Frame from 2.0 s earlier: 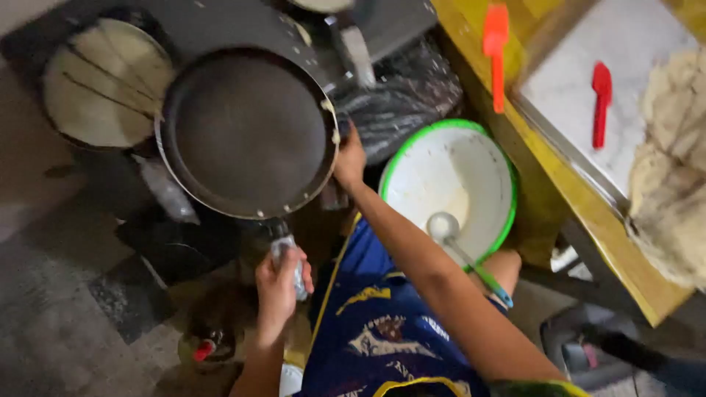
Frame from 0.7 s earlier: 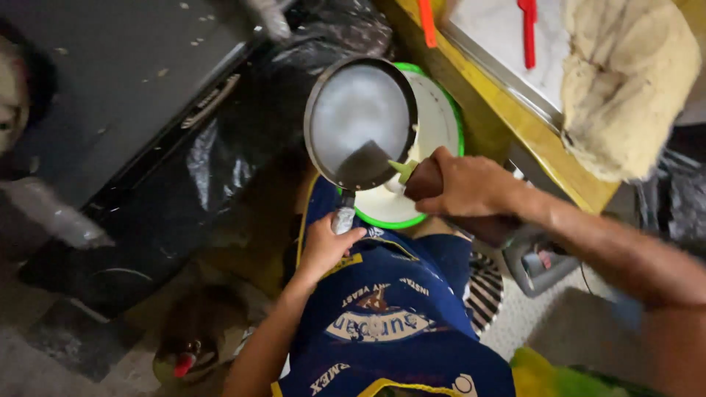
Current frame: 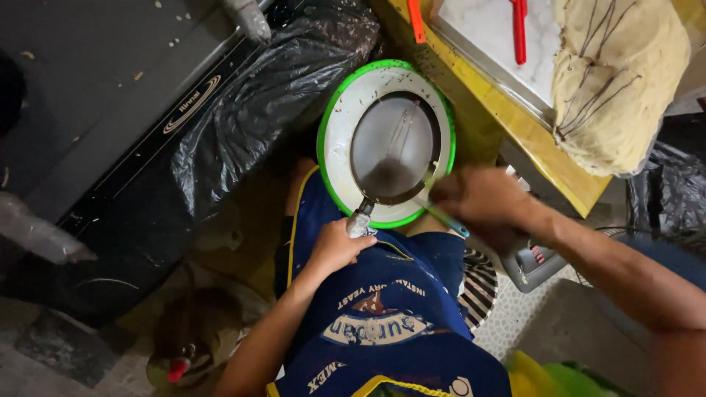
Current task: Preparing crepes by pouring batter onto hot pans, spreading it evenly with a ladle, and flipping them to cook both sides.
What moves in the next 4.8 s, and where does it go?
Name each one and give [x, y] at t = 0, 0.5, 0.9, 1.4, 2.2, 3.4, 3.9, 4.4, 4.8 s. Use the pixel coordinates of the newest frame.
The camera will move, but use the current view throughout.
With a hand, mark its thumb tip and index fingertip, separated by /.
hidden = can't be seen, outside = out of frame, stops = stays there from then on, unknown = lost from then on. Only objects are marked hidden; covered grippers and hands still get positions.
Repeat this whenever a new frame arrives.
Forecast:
black frying pan with wrapped handle: [395, 148] [198, 107] [122, 125] [434, 115] [551, 250] [363, 149] [389, 140] [389, 118] [374, 118]
sauce squeeze bottle with green cap: [474, 210] [380, 100] [315, 98] [237, 97] stops
metal ladle with green handle: [439, 215] [439, 215] [439, 215] [439, 215] [439, 215] [478, 190] [535, 199] [666, 201] [652, 144]
small red spatula: [520, 28] [520, 28] [520, 28] [534, 85] hidden [519, 37] stops
left hand: [374, 242]/[360, 235] [279, 239]/[267, 249] [264, 265]/[260, 271] [402, 201]/[389, 211] [484, 283]/[462, 290] [342, 229]/[322, 243] [344, 200]/[315, 204] [362, 177]/[353, 197] [348, 189]/[355, 211]
right hand: [438, 209]/[461, 194] [363, 118]/[375, 65] [272, 111]/[277, 63] [519, 134]/[524, 112] [490, 288]/[483, 293] [454, 201]/[454, 195] [500, 219]/[495, 200] [522, 206]/[515, 177] [519, 171]/[513, 144]

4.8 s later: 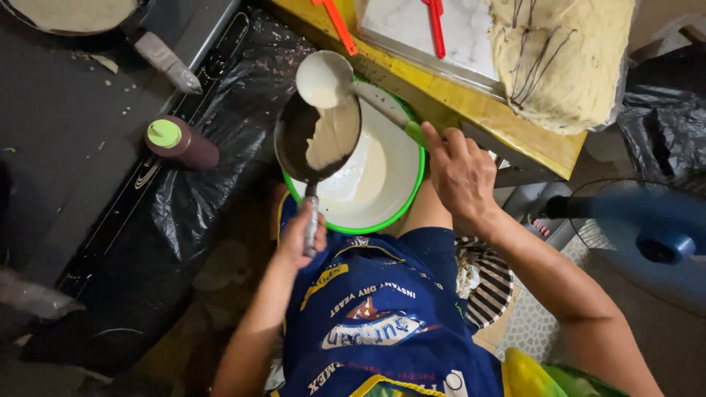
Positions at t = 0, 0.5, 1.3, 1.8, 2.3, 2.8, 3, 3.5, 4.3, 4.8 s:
black frying pan with wrapped handle: [318, 132] [329, 91] [382, 143] [390, 137] [342, 144] [347, 147] [306, 141] [280, 156] [298, 162] [292, 117]
black frying pan with wrapped handle: [75, 9] [75, 9] [75, 9] [75, 9] [75, 9] [75, 9] [75, 9] [75, 9] outside outside
metal ladle with green handle: [373, 103] [381, 138] [438, 128] [424, 136] [419, 164] [395, 199] stops
crepe with chocolate stripes: [75, 10] [75, 10] [75, 10] [75, 10] [75, 10] [75, 10] [75, 10] [75, 10] outside outside
left hand: [309, 202]/[322, 221] [342, 188]/[344, 203] [350, 225]/[340, 232] [363, 229]/[355, 236] [316, 226]/[293, 226] [307, 218]/[307, 220] [271, 262]/[252, 237] [310, 239]/[306, 249] [324, 221]/[321, 245] [325, 199]/[324, 200]
right hand: [442, 149]/[426, 125] [461, 185]/[443, 168] [482, 191]/[485, 162] [497, 192]/[485, 169] [458, 200]/[459, 189] [412, 217]/[413, 208] [251, 247]/[244, 226] [72, 149]/[48, 97] [171, 42]/[187, 53] [140, 7]/[130, 20]

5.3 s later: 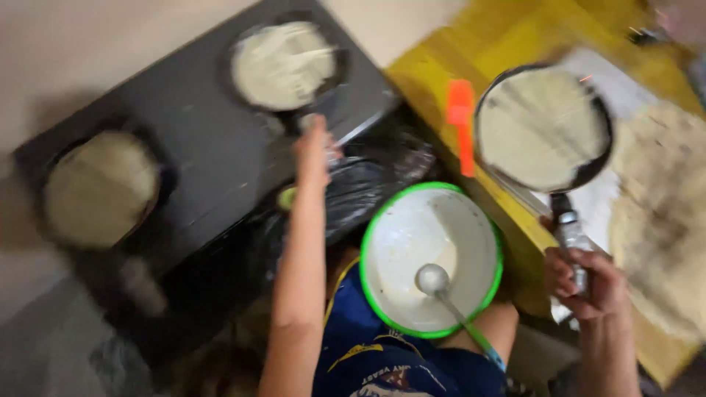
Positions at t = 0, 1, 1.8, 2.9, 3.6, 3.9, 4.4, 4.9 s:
black frying pan with wrapped handle: [285, 66] [280, 86] stops
black frying pan with wrapped handle: [543, 128] outside [140, 232] [438, 281] [229, 218] [370, 241] [407, 263] [414, 255]
sauce squeeze bottle with green cap: [286, 203] [286, 203] [296, 208] [509, 354] [361, 245] [308, 206] stops
metal ladle with green handle: [458, 314] [458, 314] [458, 314] [458, 314] [458, 314] [454, 311] [478, 282] [481, 308]
crepe with chocolate stripes: [541, 128] [673, 242] stops
left hand: [320, 118]/[329, 135] [364, 237]/[377, 244] [239, 336]/[233, 345] [403, 349]/[390, 358] [283, 339]/[266, 342] [341, 343]/[324, 347] [364, 338]/[347, 346] [364, 315]/[338, 315]
right hand: [576, 255]/[544, 226] outside [284, 240]/[317, 180] [485, 358]/[507, 335] [306, 229]/[326, 192] [466, 312]/[478, 309] [490, 306]/[492, 295] [520, 347]/[515, 334]

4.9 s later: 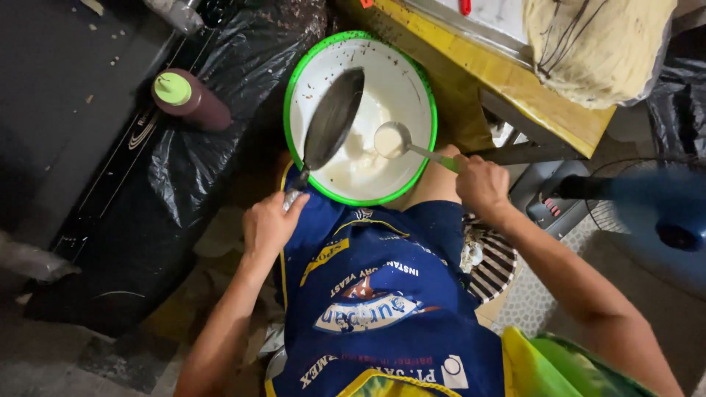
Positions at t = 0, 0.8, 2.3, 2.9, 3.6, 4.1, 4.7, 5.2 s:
black frying pan with wrapped handle: [334, 117] [303, 83] [401, 112] [370, 113] [321, 114] [22, 82] outside hidden
black frying pan with wrapped handle: outside outside outside outside outside outside [303, 25] outside
metal ladle with green handle: [421, 152] [397, 88] [457, 107] [413, 156] [403, 171] stops
crepe with chocolate stripes: outside outside outside outside outside outside [301, 24] [473, 8]
left hand: [307, 198]/[282, 210] [294, 152]/[300, 175] [362, 202]/[354, 213] [314, 196]/[298, 204] [315, 188]/[315, 196] [176, 206]/[184, 214] [3, 225]/[35, 222] unknown
right hand: [465, 173]/[459, 164] [452, 143]/[451, 107] [492, 170]/[501, 142] [440, 181]/[442, 169] [186, 225]/[192, 213] outside [404, 142]/[382, 138] [597, 74]/[634, 31]

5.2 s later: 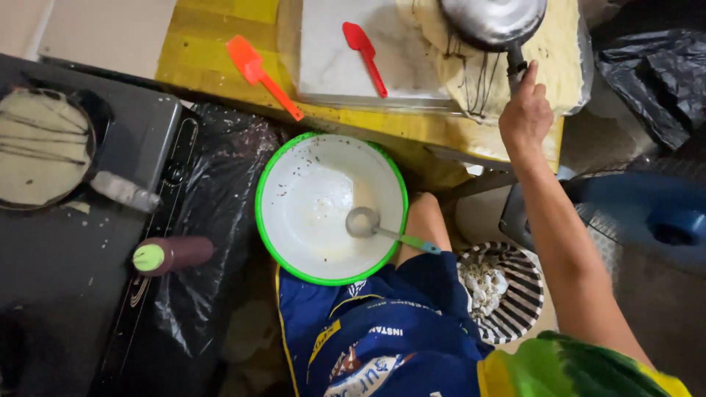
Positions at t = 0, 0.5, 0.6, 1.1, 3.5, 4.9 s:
black frying pan with wrapped handle: [493, 13] [470, 3] outside [118, 267] [221, 247] [300, 199]
metal ladle with green handle: [392, 234] [392, 234] [392, 234] [392, 234] [388, 229] [388, 204]
crepe with chocolate stripes: [373, 113] [494, 58] stops
right hand: [521, 105]/[534, 64] [526, 66]/[533, 26] [502, 55]/[504, 28] [237, 298]/[248, 323] [397, 231]/[402, 237] [429, 236]/[418, 211]

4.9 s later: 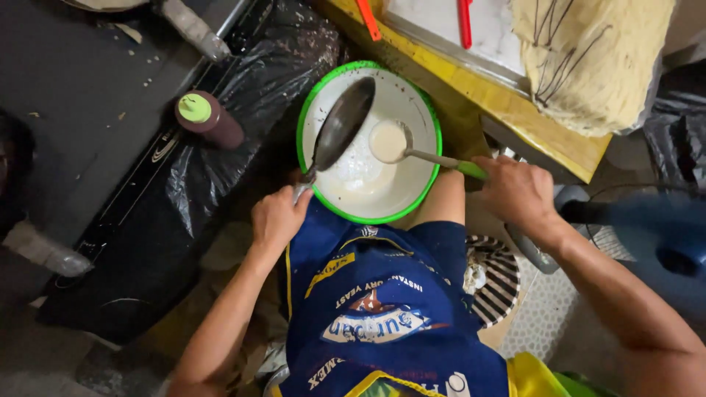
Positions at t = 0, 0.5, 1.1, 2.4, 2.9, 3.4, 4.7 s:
black frying pan with wrapped handle: [110, 3] [110, 3] [110, 3] [110, 3] [110, 3] [110, 3] outside
black frying pan with wrapped handle: [344, 124] [323, 100] [321, 96] [411, 123] [416, 130] [374, 119] outside
metal ladle with green handle: [428, 157] [403, 114] [398, 113] [475, 108] [474, 97] [434, 163] [388, 170]
left hand: [310, 188]/[291, 205] [308, 165]/[310, 186] [344, 196]/[348, 210] [364, 208]/[357, 220] [366, 211]/[359, 224] [319, 205]/[299, 205] [279, 86]/[286, 102]
right hand: [477, 186]/[471, 162] [469, 159]/[455, 132] [483, 165]/[460, 138] [521, 180]/[521, 147] [525, 164]/[516, 137] [468, 193]/[468, 179] outside

